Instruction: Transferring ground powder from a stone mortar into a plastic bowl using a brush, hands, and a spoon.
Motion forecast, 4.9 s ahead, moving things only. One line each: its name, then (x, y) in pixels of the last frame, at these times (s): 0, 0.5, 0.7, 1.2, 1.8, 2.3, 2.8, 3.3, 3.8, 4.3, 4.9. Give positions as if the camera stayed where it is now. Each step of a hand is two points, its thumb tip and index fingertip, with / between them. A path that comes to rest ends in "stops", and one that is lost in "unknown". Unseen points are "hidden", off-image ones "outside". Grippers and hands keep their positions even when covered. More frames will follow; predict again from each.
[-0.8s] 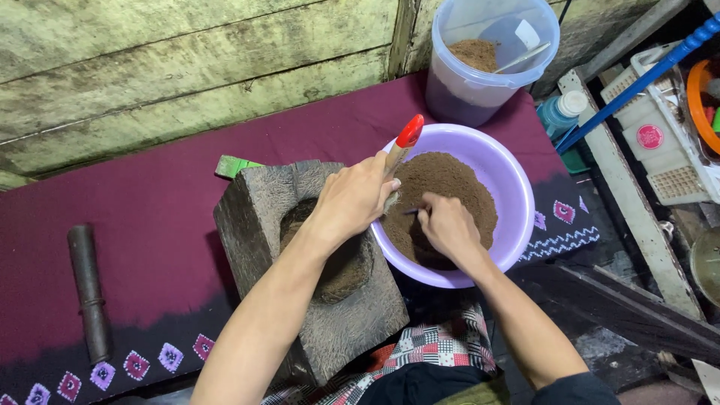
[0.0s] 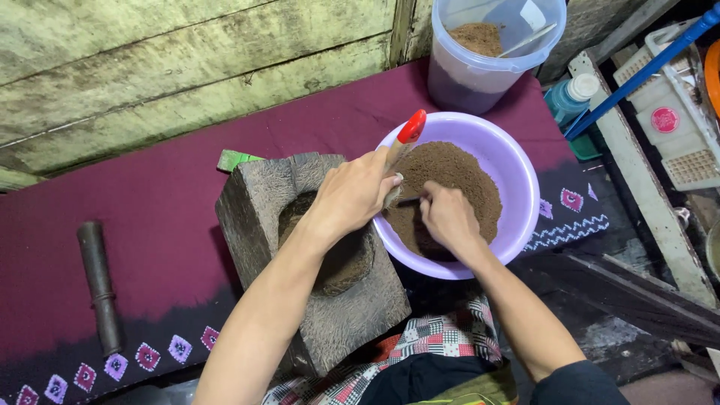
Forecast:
wooden brush with red-tipped handle: (398, 152) (398, 154) (401, 159) (402, 158) (402, 162) (410, 169) (401, 160) (398, 158) (393, 154) (391, 154) (398, 159)
metal spoon: (412, 200) (429, 180) (443, 209) (449, 228) (450, 171) (488, 231) (444, 154) (460, 223) (458, 167) (441, 174) (447, 207)
left hand: (396, 179)/(387, 164) (396, 181)/(385, 165) (394, 186)/(388, 175) (399, 185)/(390, 175) (402, 187)/(393, 174) (402, 194)/(396, 186) (401, 188)/(391, 178) (401, 185)/(388, 165) (392, 183)/(379, 163) (391, 183)/(375, 160) (395, 192)/(385, 170)
right hand: (427, 204)/(423, 203) (440, 185)/(438, 187) (457, 216)/(454, 216) (459, 232)/(457, 232) (463, 181)/(460, 179) (502, 228)/(501, 231) (454, 161)/(455, 156) (478, 224)/(472, 226) (471, 175)/(469, 173) (457, 183)/(453, 180) (465, 207)/(460, 205)

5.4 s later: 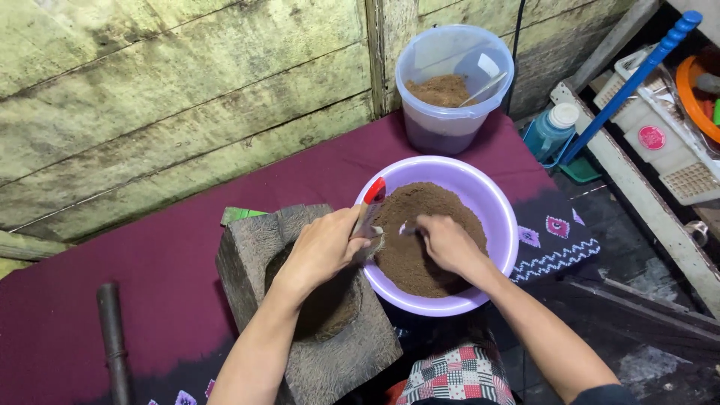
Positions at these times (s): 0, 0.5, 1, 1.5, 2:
metal spoon: (409, 228) (421, 268) (398, 208) (444, 200) (439, 248)
right hand: (425, 236)/(419, 237) (433, 265)/(431, 268) (409, 213)/(404, 212) (459, 205)/(456, 203) (458, 254)/(451, 248)

